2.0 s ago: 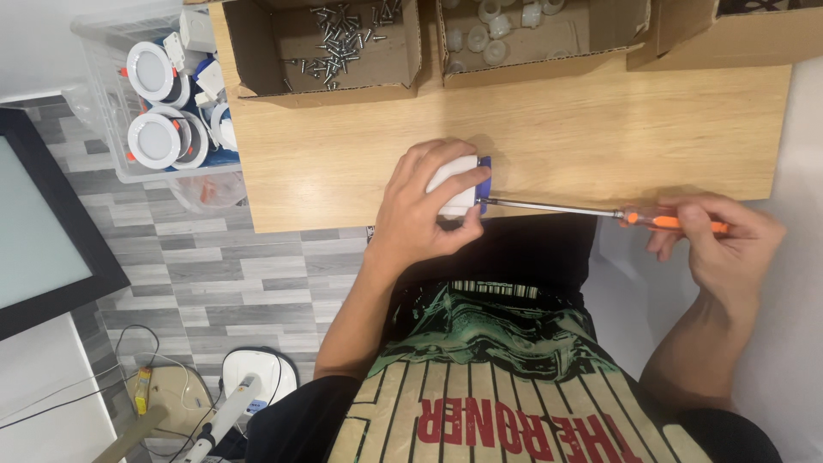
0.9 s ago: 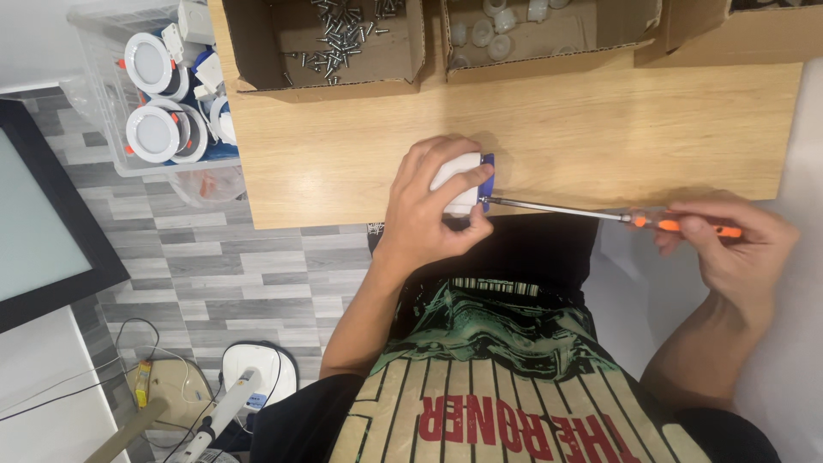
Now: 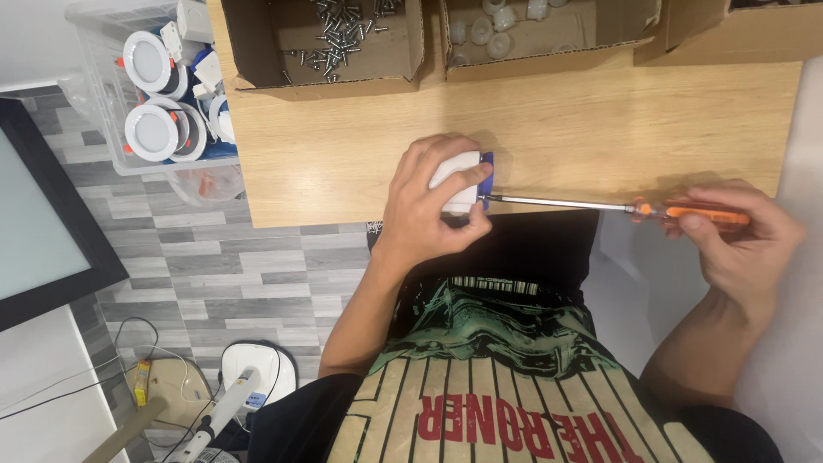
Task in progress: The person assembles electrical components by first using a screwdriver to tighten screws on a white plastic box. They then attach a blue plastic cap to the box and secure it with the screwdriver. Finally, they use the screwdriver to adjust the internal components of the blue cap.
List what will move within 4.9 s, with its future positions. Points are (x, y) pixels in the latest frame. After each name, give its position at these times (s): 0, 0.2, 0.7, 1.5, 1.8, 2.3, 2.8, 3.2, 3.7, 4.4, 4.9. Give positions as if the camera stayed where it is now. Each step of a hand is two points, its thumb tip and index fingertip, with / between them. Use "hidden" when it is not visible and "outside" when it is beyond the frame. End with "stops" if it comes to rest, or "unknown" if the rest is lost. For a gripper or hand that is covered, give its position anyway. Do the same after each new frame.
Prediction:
orange-handled screwdriver: (628, 208) (631, 209) (640, 210) (663, 214) (662, 216) (668, 197) (657, 196) (650, 201) (629, 201) stops
small silver screw: (484, 198) (484, 197) (486, 196) (422, 119) hidden hidden hidden hidden hidden hidden hidden
left hand: (477, 197)/(485, 172) (478, 197)/(486, 172) (486, 193)/(488, 172) (424, 127)/(414, 124) (356, 67)/(331, 81) (502, 203)/(470, 148) (505, 196)/(477, 158) (496, 190)/(475, 176) (485, 190)/(483, 172) (485, 188)/(491, 172) (484, 186)/(492, 172)
right hand: (683, 214)/(694, 192) (679, 223)/(705, 199) (683, 228)/(709, 214) (714, 240)/(743, 231) (712, 241)/(737, 232) (752, 226)/(760, 202) (742, 215)/(745, 196) (734, 216)/(738, 200) (709, 213)/(713, 198) (716, 210)/(720, 194) (699, 198)/(681, 196)

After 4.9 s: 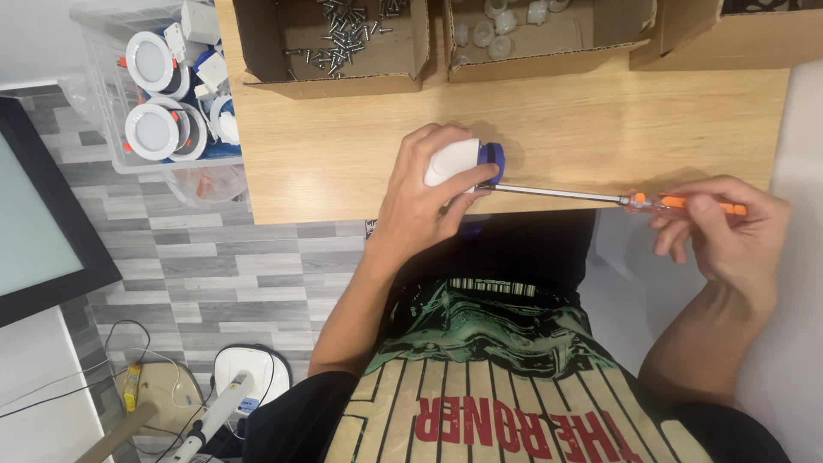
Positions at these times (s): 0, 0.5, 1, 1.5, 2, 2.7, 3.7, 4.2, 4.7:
right hand: (692, 197)/(674, 195) (667, 223)/(682, 198) (690, 190)/(669, 185) (663, 222)/(684, 212) (675, 200)/(672, 191) (690, 190)/(672, 183) (681, 206)/(671, 194) (693, 201)/(667, 195) (660, 219)/(684, 202)

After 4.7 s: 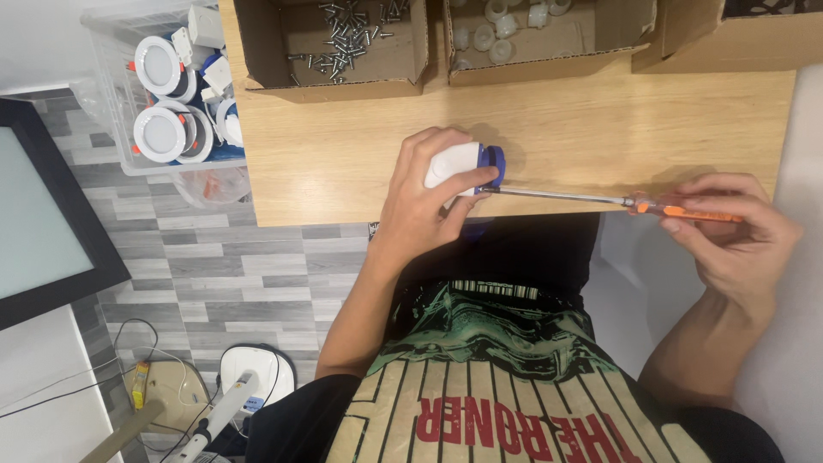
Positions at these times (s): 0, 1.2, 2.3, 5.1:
orange-handled screwdriver: (625, 202) (621, 203) (641, 212) hidden
left hand: (481, 183)/(493, 171) (477, 189)/(491, 171) (486, 186)/(491, 178) (389, 136)/(371, 115)
right hand: (663, 222)/(687, 204) (688, 196)/(678, 190) (704, 224)/(711, 219) unknown

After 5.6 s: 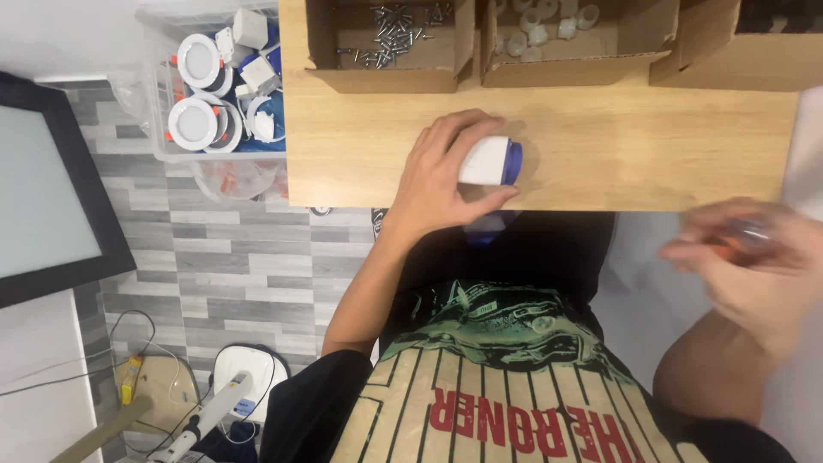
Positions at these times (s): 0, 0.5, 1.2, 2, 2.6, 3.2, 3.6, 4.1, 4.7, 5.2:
orange-handled screwdriver: (743, 239) (668, 172) (652, 207) (639, 212) (625, 217) (623, 214) stops
white plastic socket box: (484, 161) (474, 157) (466, 166) stops
blue socket cap with black insert: (513, 163) (503, 155) (495, 165) stops
left hand: (518, 192)/(500, 122) (503, 177)/(491, 147) (486, 183)/(493, 177) (488, 187)/(497, 178) stops
right hand: (662, 240)/(691, 219) (654, 234)/(671, 178) (744, 217)/(742, 205) (729, 217)/(726, 201) (683, 224)/(689, 209) (688, 202)/(673, 201) (667, 231)/(688, 218) (672, 209)/(677, 197) (683, 197)/(667, 198) (689, 216)/(675, 188)

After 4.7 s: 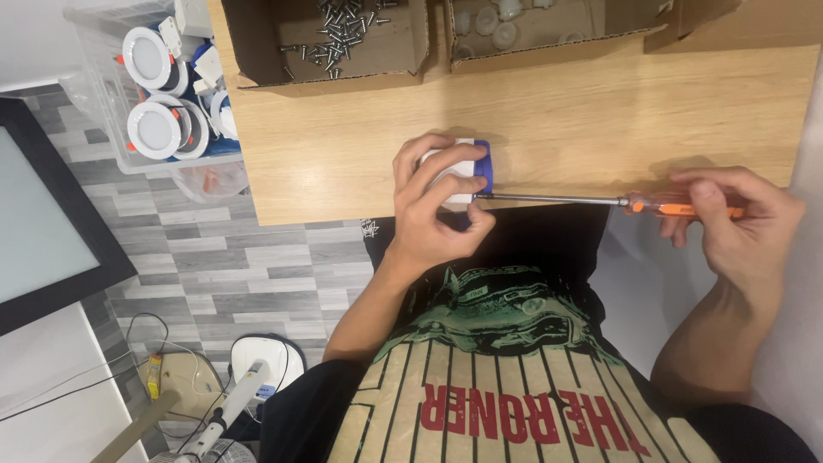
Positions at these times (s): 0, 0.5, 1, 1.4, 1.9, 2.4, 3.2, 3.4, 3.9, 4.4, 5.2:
orange-handled screwdriver: (622, 202) (623, 200) (626, 195) (626, 196) (629, 198) (638, 205) (691, 182) (668, 160) (631, 137) (624, 143) (618, 144)
white plastic socket box: (450, 171) (449, 172) (450, 171) (450, 171) (450, 171) (450, 174) (461, 190) (461, 190) (470, 175) (483, 188) (461, 179)
blue socket cap with black insert: (484, 168) (483, 169) (484, 168) (485, 168) (484, 168) (487, 170) (497, 189) (497, 189) (497, 178) (506, 196) (478, 199)
left hand: (471, 198)/(480, 192) (472, 198)/(478, 192) (475, 197)/(481, 191) (475, 197)/(482, 191) (476, 196)/(481, 192) (482, 193)/(485, 193) (450, 168)/(461, 169) (379, 68)/(362, 79) (522, 215)/(512, 128) (527, 235)/(534, 162) (513, 235)/(512, 180)
right hand: (695, 180)/(676, 179) (702, 203)/(686, 169) (673, 228)/(694, 183) (677, 211)/(702, 187) (688, 205)/(698, 191) (698, 234)/(723, 223) (746, 217)/(785, 212) (718, 188)/(754, 180) (676, 161)/(699, 150) (664, 171)/(683, 166) (652, 164)/(680, 162)

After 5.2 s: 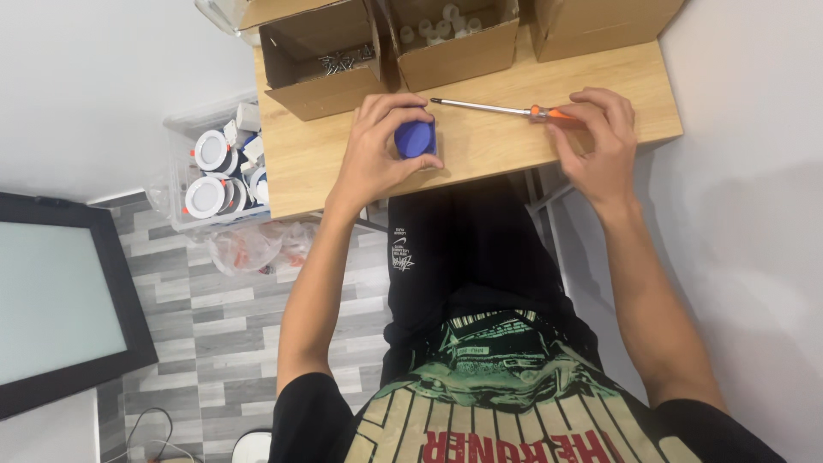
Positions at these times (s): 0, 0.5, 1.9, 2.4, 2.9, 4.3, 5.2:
orange-handled screwdriver: (521, 112) (544, 110) (544, 110) (523, 113) (568, 86) outside outside
blue socket cap with black insert: (414, 138) (449, 130) hidden hidden hidden outside outside
left hand: (447, 169)/(434, 120) (468, 183)/(455, 115) unknown
right hand: (549, 122)/(562, 111) (471, 108)/(469, 98) outside (482, 110)/(483, 94) (573, 88)/(542, 63) outside outside

